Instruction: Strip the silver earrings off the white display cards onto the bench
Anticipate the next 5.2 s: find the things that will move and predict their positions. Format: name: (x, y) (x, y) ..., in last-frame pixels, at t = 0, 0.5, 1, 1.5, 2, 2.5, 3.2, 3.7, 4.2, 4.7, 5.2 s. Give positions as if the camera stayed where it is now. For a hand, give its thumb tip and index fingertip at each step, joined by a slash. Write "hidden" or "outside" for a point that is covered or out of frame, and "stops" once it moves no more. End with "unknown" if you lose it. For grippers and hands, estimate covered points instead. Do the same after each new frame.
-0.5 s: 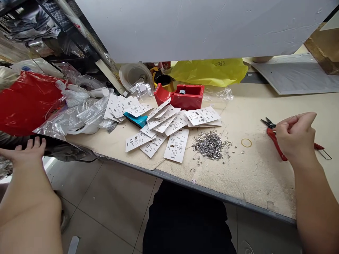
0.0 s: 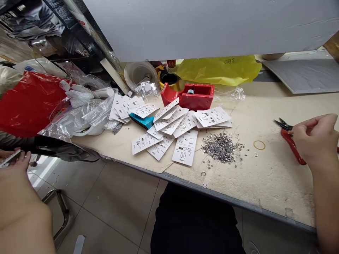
white earring display card: hidden (38, 127) (136, 140) (240, 154) (241, 149) (248, 138) (252, 125) (255, 132) (255, 132) (239, 136) (244, 149)
right hand: (297, 132)/(312, 125) (288, 131)/(298, 122) (268, 129)/(262, 129) (259, 157)/(247, 134) (255, 167)/(243, 144) (264, 165)/(253, 140) (254, 149)/(258, 137) (250, 152)/(261, 145) (248, 153)/(260, 144) (239, 155)/(245, 146) (243, 151)/(254, 137)

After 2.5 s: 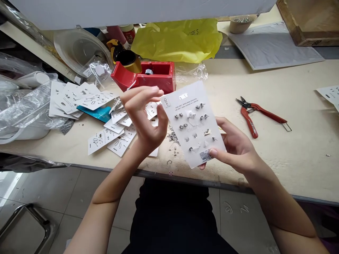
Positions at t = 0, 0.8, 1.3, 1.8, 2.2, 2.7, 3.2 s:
white earring display card: (193, 124) (202, 108) (207, 115) (207, 116) (194, 122) (198, 135) (202, 149)
left hand: (168, 108)/(160, 91) (202, 136)/(201, 123) (201, 143)/(204, 138) (201, 144)/(203, 129) (191, 132)/(187, 120) unknown
right hand: (207, 151)/(200, 124) (203, 134)/(207, 121) (201, 137)/(210, 129) (202, 139)/(210, 128) (196, 141)/(198, 131) (199, 136)/(206, 121) (204, 131)/(209, 125)

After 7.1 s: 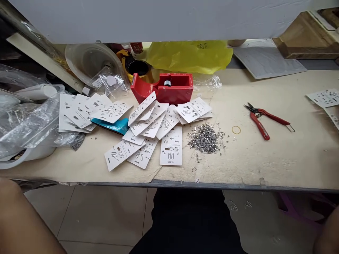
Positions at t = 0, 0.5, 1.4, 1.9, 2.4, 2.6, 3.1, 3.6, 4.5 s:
white earring display card: (193, 109) (193, 109) (196, 109) (220, 110) (227, 115) (229, 114) (232, 109) (225, 104) (256, 105)

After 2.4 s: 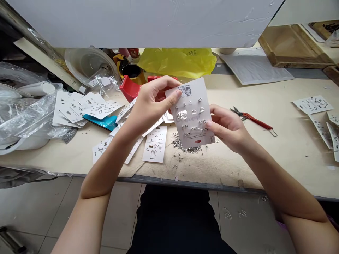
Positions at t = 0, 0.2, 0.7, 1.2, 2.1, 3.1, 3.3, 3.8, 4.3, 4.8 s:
white earring display card: (191, 114) (190, 113) (193, 111) (189, 108) (215, 110) (214, 108) (215, 108) (218, 102) (220, 105) (219, 110)
left hand: (189, 91)/(185, 93) (189, 87)/(184, 89) (190, 84)/(186, 87) (184, 82)/(178, 88) (190, 123)/(191, 122) (200, 113)/(201, 114) (195, 113)/(205, 111) (192, 112)/(202, 114) (201, 129)/(214, 116) (204, 129)/(213, 126)
right hand: (205, 124)/(197, 118) (204, 122)/(189, 113) (199, 113)/(206, 127) (202, 104)/(200, 125) (224, 91)/(221, 86) (210, 115)/(219, 88) (212, 118)/(220, 85) (210, 118)/(242, 96) (212, 114)/(215, 109) (212, 119)/(218, 119)

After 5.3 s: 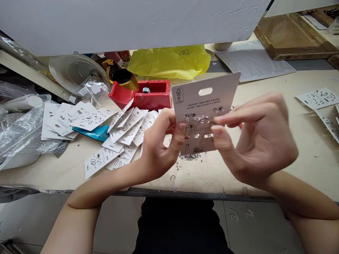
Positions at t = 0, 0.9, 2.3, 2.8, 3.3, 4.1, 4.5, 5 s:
white earring display card: (203, 113) (194, 122) (227, 122) stops
teal tape dispenser: (93, 132) (93, 132) (75, 137) (51, 116) (191, 142) (221, 95) (223, 96) (223, 97)
left hand: (187, 127)/(190, 129) (191, 120)/(189, 107) (88, 139)/(69, 131) (13, 89)/(71, 85) (187, 105)/(187, 110) (209, 94)/(213, 78) (209, 96)/(210, 88) (211, 100)/(210, 91)
right hand: (214, 127)/(220, 128) (201, 131)/(188, 120) (256, 114)/(249, 109) (245, 110)/(238, 107) (195, 132)/(192, 108) (219, 100)/(224, 84) (225, 98)/(222, 86) (223, 94)/(226, 92)

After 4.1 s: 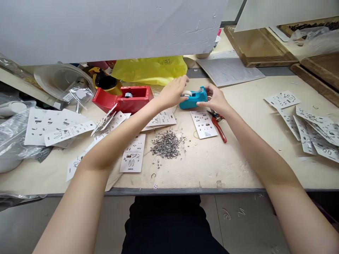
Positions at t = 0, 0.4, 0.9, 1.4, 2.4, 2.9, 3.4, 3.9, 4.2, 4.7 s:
left hand: (186, 99)/(189, 85) (187, 100)/(188, 93) (190, 104)/(190, 96) (190, 104)/(190, 96) (189, 104)/(190, 97) (189, 104)/(191, 97) (190, 105)/(191, 96) (190, 104)/(191, 96) (189, 104)/(194, 87) (204, 109)/(201, 113)
right hand: (197, 103)/(200, 90) (202, 102)/(200, 91) (201, 98)/(203, 97) (200, 97)/(206, 93) (207, 94)/(211, 92) (205, 100)/(212, 100) (209, 101)/(213, 99) (209, 106)/(214, 105) (223, 95)/(220, 100) (210, 113)/(201, 111)

